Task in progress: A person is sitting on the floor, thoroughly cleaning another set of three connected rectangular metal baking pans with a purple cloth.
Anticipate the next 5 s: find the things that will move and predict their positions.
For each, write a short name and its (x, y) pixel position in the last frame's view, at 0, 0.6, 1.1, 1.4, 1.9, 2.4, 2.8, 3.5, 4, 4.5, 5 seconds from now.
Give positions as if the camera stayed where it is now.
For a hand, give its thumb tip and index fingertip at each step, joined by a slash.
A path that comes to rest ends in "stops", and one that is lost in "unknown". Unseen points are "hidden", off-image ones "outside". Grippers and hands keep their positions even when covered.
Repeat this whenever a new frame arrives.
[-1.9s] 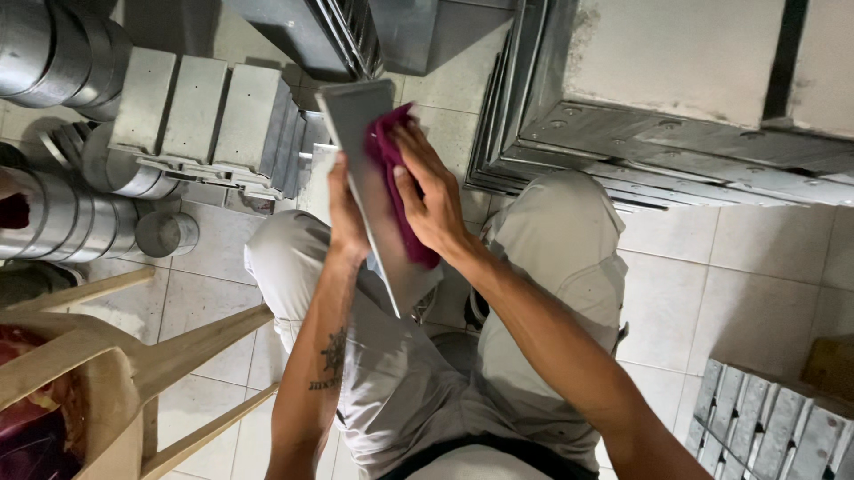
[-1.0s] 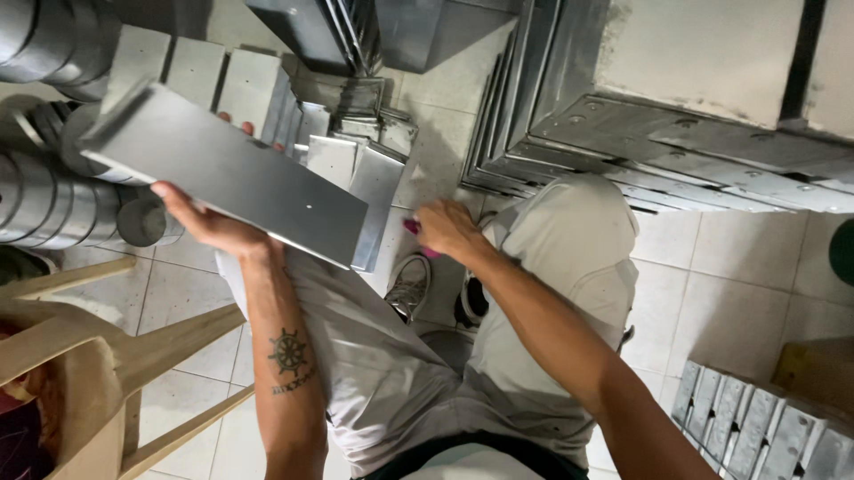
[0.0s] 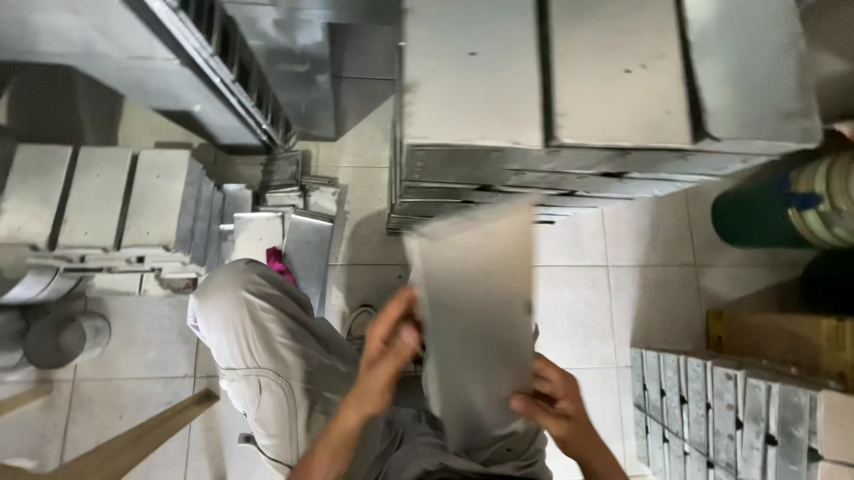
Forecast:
flat metal pan lid: (476, 320) (582, 259) (569, 262) (577, 269) (574, 263) (591, 285) (608, 300) (621, 310) stops
left hand: (411, 338)/(416, 297) (520, 354)/(517, 305) (506, 350)/(499, 302) (516, 363)/(510, 310) (512, 351)/(508, 303) (527, 388)/(519, 326) (575, 463)/(587, 395) outside/(617, 424) outside/(615, 414) outside/(622, 429) outside/(620, 426)
right hand: (511, 407)/(510, 367) (573, 367)/(580, 352) (562, 369)/(571, 354) (574, 380)/(583, 358) (561, 363)/(577, 351) (594, 405)/(608, 384) (631, 441)/(638, 399) (647, 440)/(647, 391) (657, 437)/(648, 384) (647, 444)/(643, 387) (657, 440)/(657, 381)

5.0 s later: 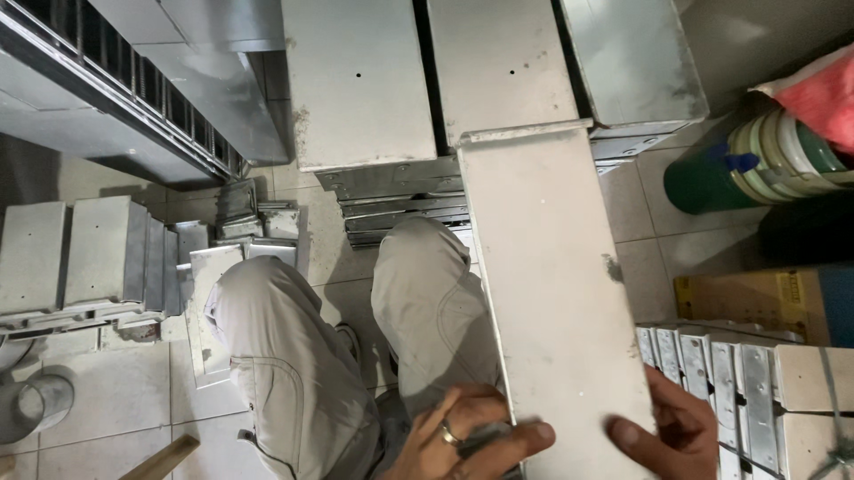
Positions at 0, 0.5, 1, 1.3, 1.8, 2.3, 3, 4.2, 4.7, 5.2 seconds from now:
flat metal pan lid: (555, 303) (558, 303) (546, 299) (550, 303) (542, 305) (542, 301) (543, 306) (681, 302) (691, 294) (692, 282)
left hand: outside/(549, 430) outside/(554, 433) outside/(539, 428) outside/(540, 432) outside/(528, 435) (486, 473)/(506, 408) (456, 170)/(479, 149) (593, 166)/(631, 127) (585, 147)/(614, 121) (583, 156)/(614, 117)
right hand: (606, 431)/(603, 371) (612, 434)/(606, 387) (601, 434)/(595, 388) (601, 440)/(603, 383) (591, 442)/(584, 392) (585, 425)/(587, 363) (593, 428)/(593, 362) (740, 407)/(756, 343) (757, 392)/(778, 320) (775, 384)/(788, 313)

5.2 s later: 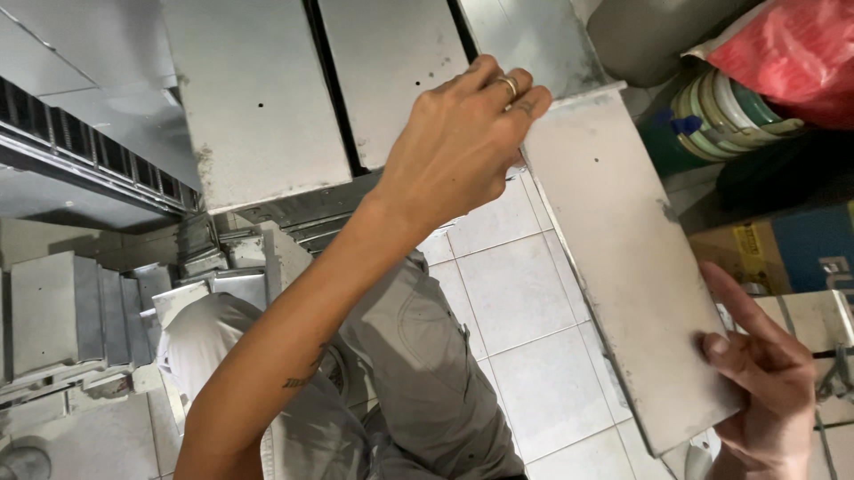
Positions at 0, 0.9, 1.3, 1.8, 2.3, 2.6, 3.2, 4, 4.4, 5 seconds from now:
flat metal pan lid: (627, 264) (613, 201) (599, 191) (591, 187) (547, 94) (524, 18) (532, 17) (718, 281) (671, 407) (561, 391)
three connected metal baking pans: (394, 73) (394, 73) (394, 73) (394, 73) (394, 73) (394, 73) (398, 48) (587, 261) (630, 338) (537, 336)
left hand: (508, 154)/(527, 113) (510, 185)/(525, 53) (621, 323)/(607, 163) (655, 386)/(643, 256) (606, 267)/(590, 159) (550, 147)/(535, 63) (216, 103)/(158, 62) (375, 329)/(380, 262) (526, 282)/(541, 259) (498, 310)/(497, 283)
right hand: (717, 351)/(724, 278) (691, 275)/(695, 207) (683, 270)/(691, 202) (740, 288)/(691, 243) (653, 163)/(612, 143) (580, 51)/(558, 52) (578, 37)/(569, 46) (745, 333)/(736, 298) (668, 449)/(667, 455) (550, 424)/(560, 405)

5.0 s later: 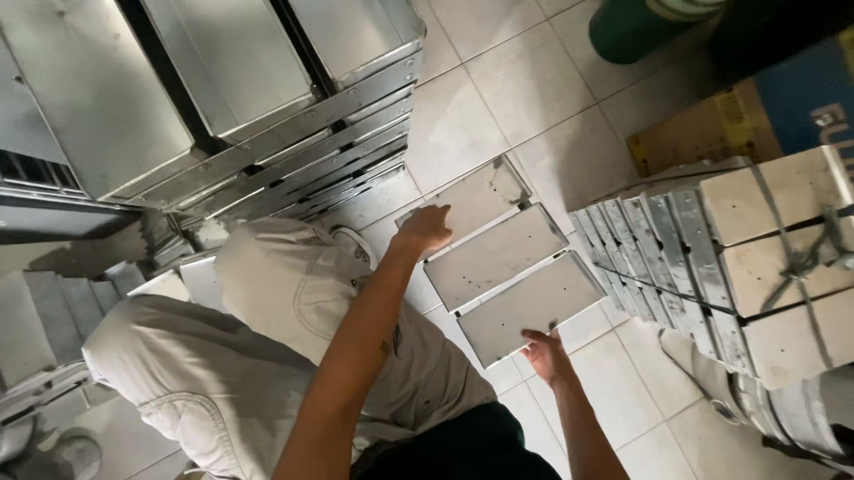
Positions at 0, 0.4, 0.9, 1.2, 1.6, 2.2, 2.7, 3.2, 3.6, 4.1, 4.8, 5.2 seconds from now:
purple cloth: hidden hidden hidden hidden hidden hidden (137, 371) (164, 340) (92, 315) (53, 314) (60, 311) outside
flat metal pan lid: (530, 307) (524, 303) (528, 300) (525, 300) (516, 304) (434, 315) stops
three connected metal baking pans: (496, 257) (494, 254) (498, 255) (497, 257) (494, 261) (413, 271) stops
flat metal pan lid: (66, 294) (66, 294) (66, 294) (66, 294) (66, 294) (66, 294) (66, 294) (66, 294) (66, 294) (139, 325) (127, 341) outside
left hand: (449, 239)/(447, 212) (431, 243)/(432, 218) (432, 242)/(432, 227) (435, 243)/(433, 234) (437, 244)/(433, 236) (359, 215)/(360, 182) (158, 308)/(163, 298) (191, 360)/(185, 363) (141, 308)/(151, 300) (225, 347)/(194, 347) (195, 351)/(191, 347) (130, 333)/(114, 327)
right hand: (523, 339)/(535, 320) (518, 326)/(524, 322) (522, 327)/(526, 321) (518, 325)/(522, 321) (537, 307)/(561, 312) (376, 197)/(370, 183) (177, 318)/(165, 318) (173, 317)/(171, 308) (153, 316)/(136, 294) (151, 305)/(145, 289) (149, 293)/(150, 282) (83, 269)/(105, 257)

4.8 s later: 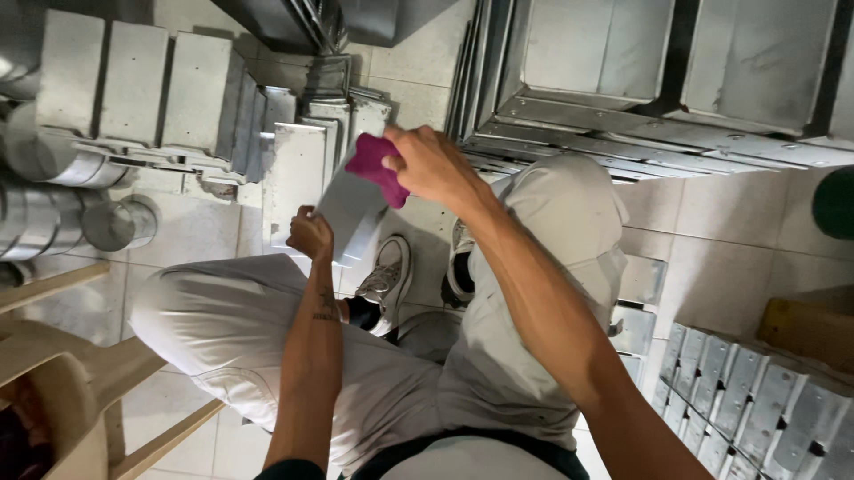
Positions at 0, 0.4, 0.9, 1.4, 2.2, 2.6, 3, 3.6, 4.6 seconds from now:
purple cloth: (378, 167) (380, 122) (384, 145) (326, 155) (319, 125) (348, 113) (279, 138) (253, 124) (285, 193)
flat metal pan lid: (347, 207) (302, 124) (341, 128) (336, 151) (328, 153) (319, 151) (318, 151) (337, 151) (199, 126)
left hand: (317, 221)/(315, 215) (295, 175)/(284, 159) (359, 138)/(276, 55) (289, 121)/(344, 111) (276, 122)/(325, 107) (259, 110)/(317, 99) (263, 117)/(321, 115) (291, 133)/(342, 119) (132, 128)/(200, 60)
right hand: (386, 173)/(384, 161) (379, 123)/(387, 119) (340, 174)/(345, 143) (339, 171)/(344, 136) (354, 133)/(358, 110) (425, 88)/(421, 117) (385, 144)/(373, 163) (316, 153)/(305, 130) (327, 217)/(314, 210)

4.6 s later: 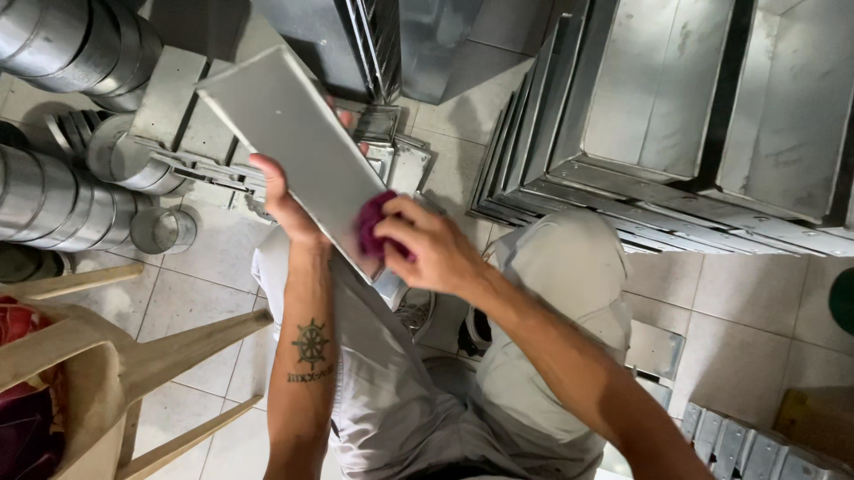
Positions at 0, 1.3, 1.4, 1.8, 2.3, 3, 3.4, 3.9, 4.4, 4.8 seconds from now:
purple cloth: (379, 227) (450, 133) (415, 159) (425, 131) (405, 181) (416, 147) (382, 186) (419, 227) (392, 211) (403, 173)
flat metal pan lid: (304, 163) (417, 205) (406, 201) (415, 218) (398, 194) (398, 192) (342, 158) (318, 150) (361, 133) (409, 168)
left hand: (251, 158)/(311, 110) (384, 169)/(428, 158) (376, 157)/(425, 155) (403, 181)/(436, 171) (361, 161)/(422, 168) (349, 159)/(407, 148) (305, 152)/(358, 125) (278, 141)/(304, 121) (358, 146)/(353, 106) (372, 165)/(414, 168)
right hand: (386, 251)/(377, 244) (415, 179)/(415, 128) (404, 200)/(402, 151) (428, 167)/(420, 126) (395, 209)/(387, 180) (392, 203)/(402, 146) (381, 235)/(365, 194) (408, 209)/(399, 199) (393, 237)/(390, 219) (409, 193)/(404, 179)

